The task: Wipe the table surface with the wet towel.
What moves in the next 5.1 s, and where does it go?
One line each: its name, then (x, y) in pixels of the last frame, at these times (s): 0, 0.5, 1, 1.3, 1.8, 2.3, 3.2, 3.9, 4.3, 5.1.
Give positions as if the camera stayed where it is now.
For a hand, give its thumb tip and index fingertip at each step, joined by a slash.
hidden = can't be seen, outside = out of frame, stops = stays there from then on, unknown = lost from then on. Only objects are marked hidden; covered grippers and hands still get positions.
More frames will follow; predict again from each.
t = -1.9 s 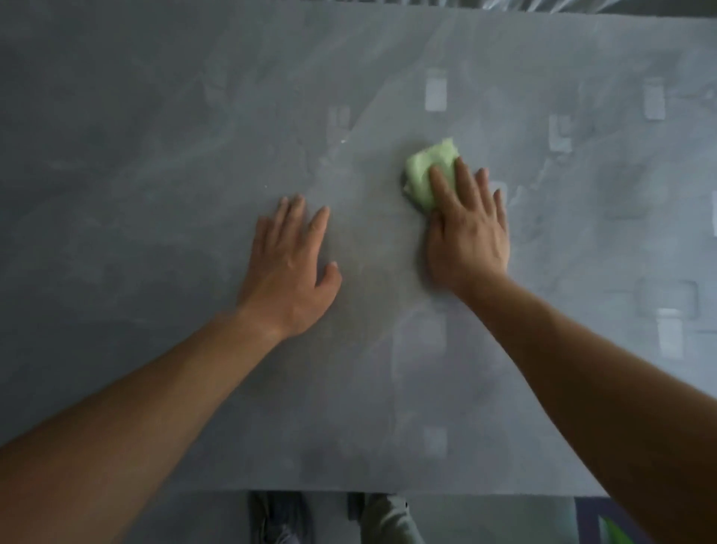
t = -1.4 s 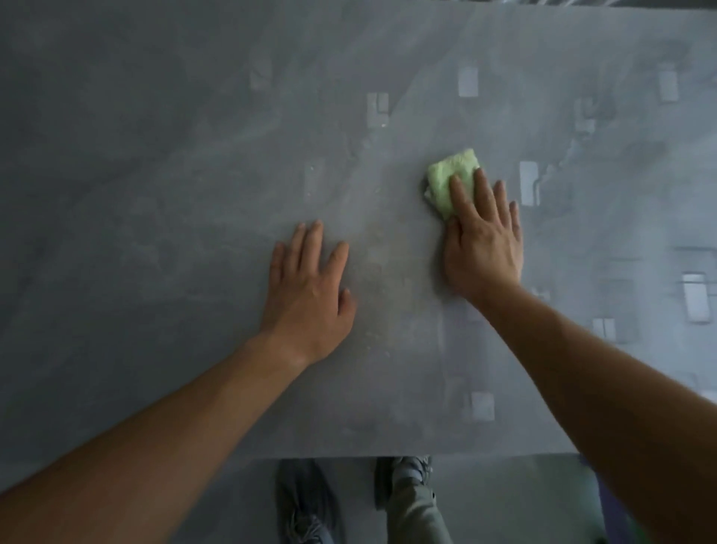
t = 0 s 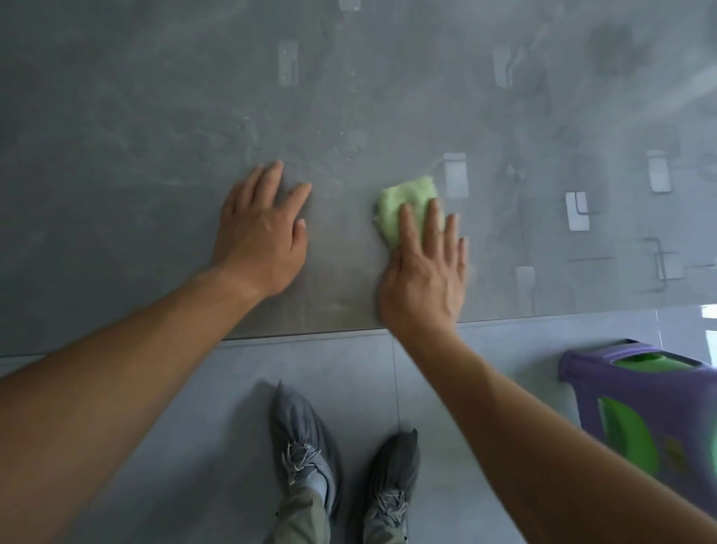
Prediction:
light green folded towel: (408, 215) (385, 219) (469, 147) (379, 139) (377, 46) outside outside outside outside (334, 18)
left hand: (297, 220)/(300, 184) (297, 199)/(289, 155) (291, 191)/(285, 143) (290, 173)/(276, 118) (292, 97)/(276, 49) (292, 16)/outside outside (258, 40)/(241, 8) (247, 76)/(238, 35) (227, 121)/(224, 79)
right hand: (399, 260)/(410, 207) (377, 264)/(388, 213) (454, 178)/(474, 140) (386, 173)/(383, 131) (385, 80)/(378, 39) outside outside outside outside (339, 49)/(340, 13)

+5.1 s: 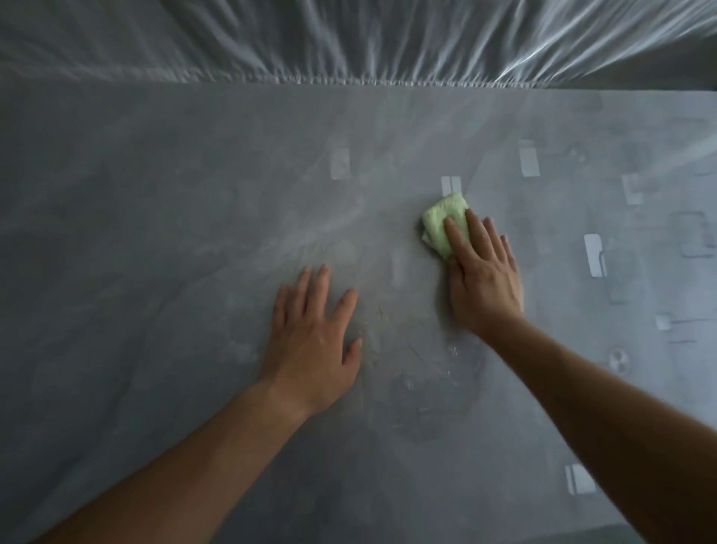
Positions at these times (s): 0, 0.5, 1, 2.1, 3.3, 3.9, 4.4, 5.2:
light green folded towel: (447, 228) (416, 280) (421, 358) (421, 374) (399, 424) (315, 430) (322, 374) (324, 254)
left hand: (357, 339)/(348, 289) (367, 375)/(355, 325) (360, 422)/(342, 374) (320, 447)/(314, 393) (284, 509)/(276, 436) (252, 459)/(246, 401) (260, 433)/(256, 376) (271, 281)/(249, 227)
right hand: (454, 258)/(450, 220) (424, 315)/(417, 273) (433, 394)/(422, 351) (413, 410)/(423, 363) (395, 464)/(403, 411) (322, 474)/(315, 423) (333, 414)/(325, 364) (336, 289)/(327, 246)

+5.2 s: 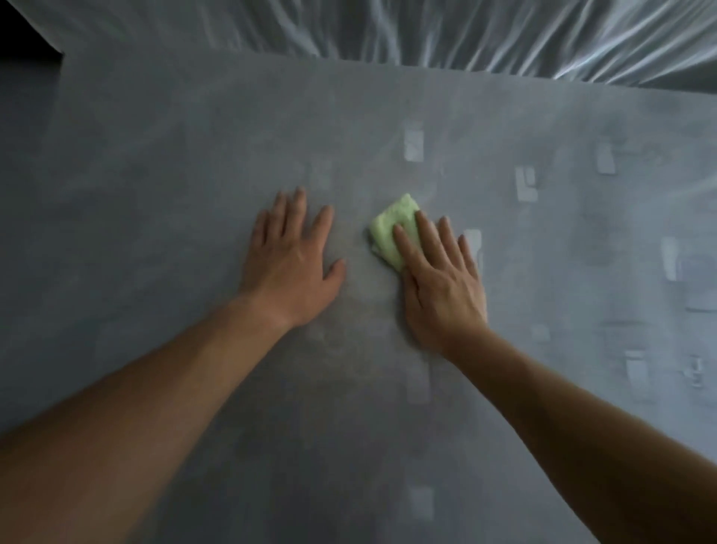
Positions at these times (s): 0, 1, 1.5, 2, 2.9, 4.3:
light green folded towel: (398, 234) (408, 114) (391, 84) (405, 157) (374, 158) (385, 220)
left hand: (341, 258)/(322, 202) (358, 158)/(343, 116) (348, 138)/(336, 123) (397, 104)/(369, 108) (319, 157)/(302, 131) (284, 275)/(267, 231)
right hand: (408, 270)/(400, 226) (423, 141)/(410, 104) (398, 118)/(391, 79) (411, 154)/(428, 142) (377, 167)/(365, 132) (391, 242)/(378, 204)

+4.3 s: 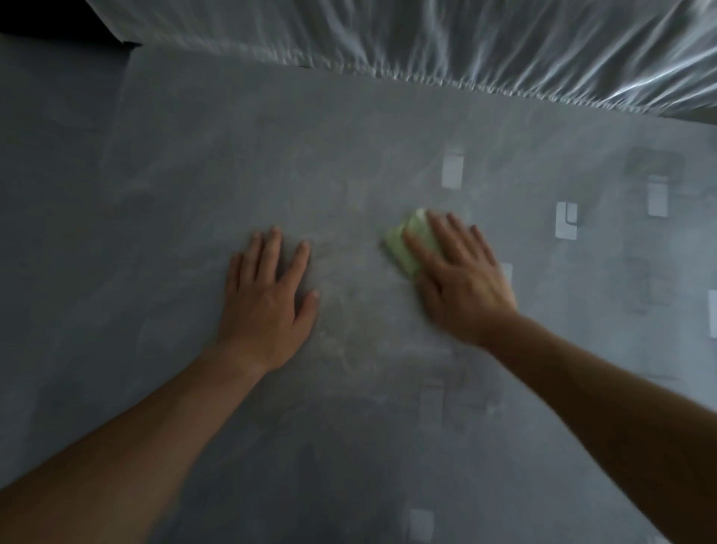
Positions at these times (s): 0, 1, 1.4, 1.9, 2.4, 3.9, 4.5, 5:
light green folded towel: (416, 247) (406, 351) (374, 402) (368, 430) (274, 475) (393, 156) (348, 120) (324, 110)
left hand: (313, 292)/(300, 247) (263, 433)/(266, 376) (258, 427)/(265, 374) (240, 461)/(243, 412) (185, 453)/(200, 408) (282, 206)/(271, 154) (286, 203)/(274, 155) (273, 197)/(265, 155)
right hand: (420, 270)/(411, 230) (389, 365)/(410, 323) (357, 418)/(379, 371) (351, 449)/(371, 402) (258, 506)/(270, 450) (385, 175)/(395, 136) (349, 145)/(345, 105) (332, 134)/(324, 92)

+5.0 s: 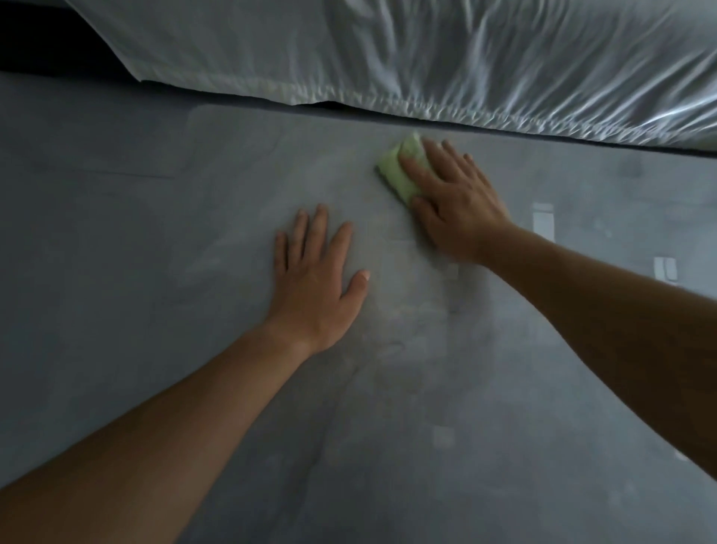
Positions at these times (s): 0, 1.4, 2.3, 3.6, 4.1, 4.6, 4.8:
light green folded towel: (407, 172) (459, 272) (373, 381) (388, 471) (394, 494) outside (333, 518)
left hand: (364, 272)/(345, 223) (326, 334)/(319, 276) (291, 417)/(297, 363) (270, 533)/(270, 470) outside/(262, 504) outside/(235, 538) outside/(226, 537)
right hand: (416, 197)/(406, 152) (450, 295)/(462, 249) (377, 412)/(377, 359) (378, 500)/(389, 444) (374, 520)/(397, 465) outside/(367, 541) (309, 542)/(340, 486)

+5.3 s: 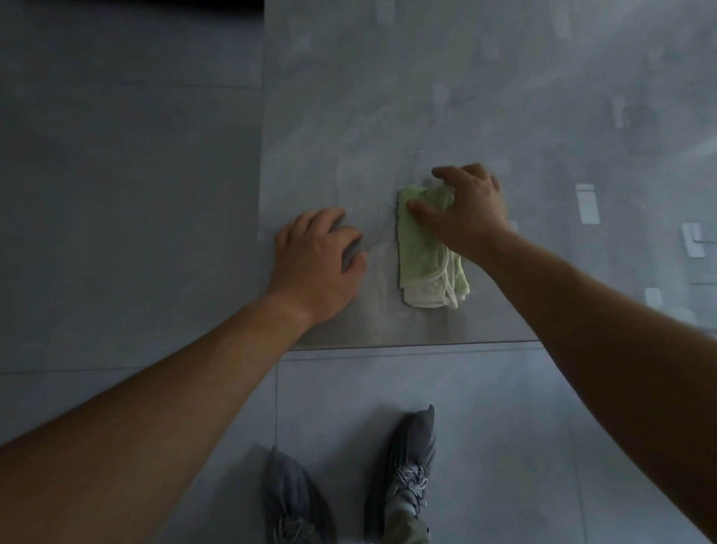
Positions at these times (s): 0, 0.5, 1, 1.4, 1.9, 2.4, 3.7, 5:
light green folded towel: (430, 247) (414, 265) (409, 233) (383, 195) (416, 130) (389, 76) outside outside
left hand: (360, 253)/(358, 239) (325, 250)/(321, 222) (304, 247)/(308, 219) (305, 253)/(305, 216) (310, 204)/(306, 175) (337, 87)/(324, 48) (365, 45)/(347, 5) (327, 53)/(312, 24)
right hand: (408, 200)/(434, 168) (393, 254)/(398, 202) (383, 261)/(396, 212) (365, 221)/(372, 175) (397, 155)/(406, 112) (388, 111)/(380, 66) (483, 16)/outside outside

